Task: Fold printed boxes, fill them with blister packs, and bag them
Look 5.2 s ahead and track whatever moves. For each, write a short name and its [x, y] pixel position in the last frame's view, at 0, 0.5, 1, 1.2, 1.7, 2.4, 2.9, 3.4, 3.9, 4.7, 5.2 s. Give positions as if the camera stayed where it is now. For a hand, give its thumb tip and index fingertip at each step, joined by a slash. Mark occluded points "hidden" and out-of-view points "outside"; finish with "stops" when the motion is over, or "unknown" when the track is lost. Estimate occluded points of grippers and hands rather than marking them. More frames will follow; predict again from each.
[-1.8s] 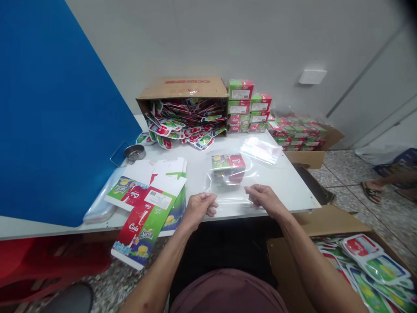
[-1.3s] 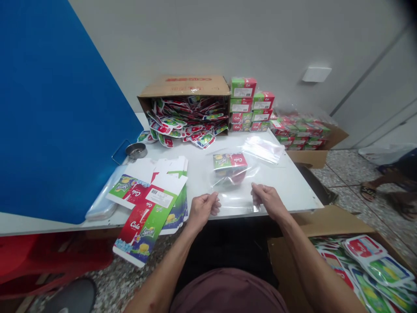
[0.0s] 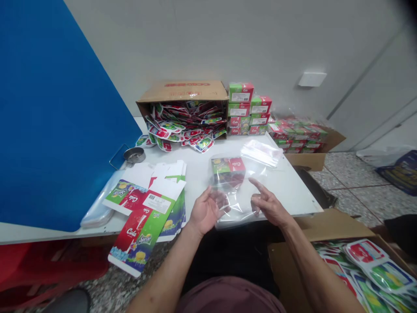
clear plastic bag: [233, 198] [236, 196] [238, 193] [235, 196] [223, 188] [232, 184] [227, 179] [223, 166] [226, 165] [227, 168] [227, 169]
left hand: [211, 186]/[220, 193] [215, 190]/[219, 186] [215, 189]/[219, 182] [214, 190]/[218, 182] [217, 194]/[219, 187] [222, 179]/[222, 181] [218, 173]/[219, 177] [216, 161]/[215, 160] [215, 159]/[214, 158] [220, 176]/[211, 164] [219, 182]/[212, 175]
right hand: [253, 199]/[249, 179] [250, 199]/[244, 179] [266, 176]/[249, 186] [252, 183]/[252, 188] [249, 181]/[244, 179] [253, 179]/[249, 185] [246, 171]/[245, 172] [240, 157]/[240, 159] [238, 154]/[239, 157] [241, 156]/[239, 160] [240, 161]/[240, 166]

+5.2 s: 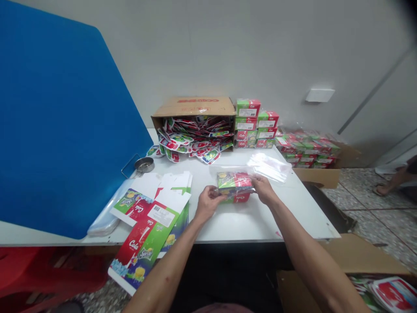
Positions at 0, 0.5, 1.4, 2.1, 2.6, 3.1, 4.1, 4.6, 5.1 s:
clear plastic bag: [233, 183] [234, 185] [233, 186] [233, 187] [233, 186] [234, 186] [236, 200] [232, 197] [232, 203]
filled red and green box: [234, 187] [234, 187] [234, 187] [234, 185] [234, 185] [234, 186] [236, 199] [233, 197] [232, 203]
left hand: [225, 196]/[218, 189] [224, 200]/[217, 201] [220, 206]/[216, 204] [228, 202]/[222, 180] [229, 198]/[223, 176] [228, 203]/[225, 182] [225, 190]/[226, 202] [226, 200]/[217, 211] [218, 195]/[219, 184]
right hand: [247, 176]/[247, 181] [248, 178]/[250, 183] [250, 195]/[252, 201] [241, 198]/[238, 179] [244, 197]/[242, 174] [242, 201]/[238, 180] unknown

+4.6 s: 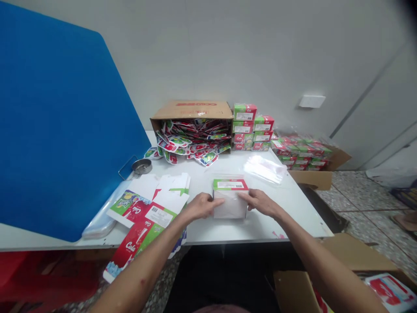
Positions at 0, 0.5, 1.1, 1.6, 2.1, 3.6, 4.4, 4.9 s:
left hand: [224, 200]/[215, 211] [216, 194]/[216, 184] [212, 174]/[216, 174] [209, 172]/[217, 173] [206, 173]/[210, 173] [208, 177]/[208, 170] [207, 179]/[207, 179] [207, 183]/[207, 182]
right hand: [240, 192]/[243, 201] [250, 198]/[251, 179] [253, 178]/[251, 181] [213, 173]/[213, 172] [214, 171]/[212, 169] [287, 144]/[283, 149] [262, 252]/[260, 243] [269, 197]/[270, 178]

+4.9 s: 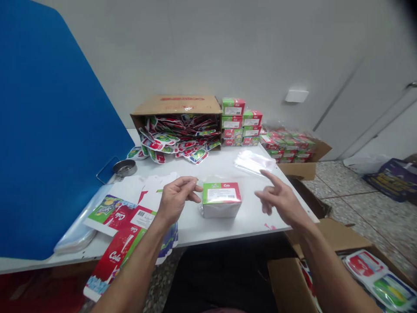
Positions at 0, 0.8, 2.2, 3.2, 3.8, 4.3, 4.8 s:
clear plastic bag: [220, 197] [222, 201] [221, 196] [232, 204] [270, 120] [261, 113] [252, 108]
filled red and green box: [221, 198] [221, 198] [221, 196] [233, 204] [270, 120] [261, 113] [252, 108]
left hand: [196, 183]/[196, 182] [201, 209]/[192, 203] [198, 186]/[205, 189] [225, 190]/[220, 187] [221, 179]/[217, 177] unknown
right hand: [260, 193]/[261, 173] [248, 209]/[248, 211] [237, 182]/[230, 182] [252, 196]/[243, 191] [284, 119]/[278, 120] unknown

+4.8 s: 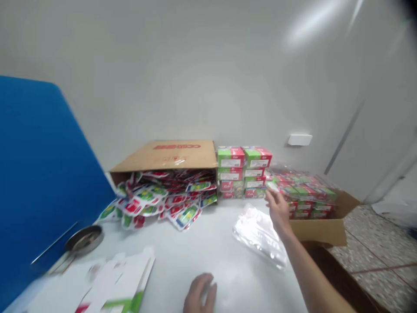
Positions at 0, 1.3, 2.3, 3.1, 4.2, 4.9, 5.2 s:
printed cola box blank: [98, 291] outside outside [157, 240] [203, 303] [196, 312] outside
left hand: [217, 282]/[216, 278] outside outside [23, 290]/[73, 261] [145, 292]/[151, 293] [167, 294]/[166, 303] [175, 292]/[180, 294]
right hand: [270, 190]/[268, 189] outside [115, 312]/[125, 308] [196, 248]/[199, 235] [201, 269]/[193, 268] [200, 282]/[198, 276] [211, 285]/[207, 276]

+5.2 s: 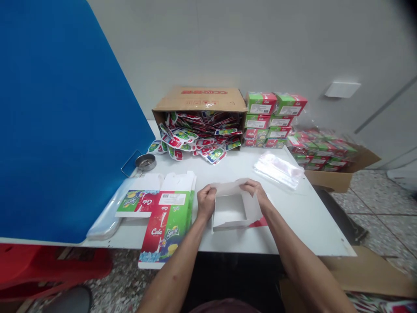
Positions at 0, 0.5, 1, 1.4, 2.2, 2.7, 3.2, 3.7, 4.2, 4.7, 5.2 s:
printed cola box blank: [232, 207] [233, 212] [237, 213] [238, 214] [235, 213] [235, 215] [236, 215] [240, 205] [243, 208] [246, 212] [246, 212]
left hand: [216, 190]/[220, 191] [214, 194]/[223, 192] [220, 199]/[224, 196] [223, 195]/[224, 193] [227, 210]/[216, 185] [228, 216]/[216, 185] [226, 204]/[221, 190] [228, 204]/[221, 195] [232, 212]/[223, 201] [240, 211]/[230, 198] [240, 212]/[230, 199]
right hand: [241, 187]/[237, 184] [242, 197]/[240, 193] [241, 197]/[239, 190] [257, 192]/[244, 196] [241, 213]/[241, 189] [243, 215]/[241, 187] [245, 202]/[245, 187] [253, 210]/[263, 195] [254, 199]/[252, 195] [252, 205]/[255, 197] [253, 204]/[258, 194]

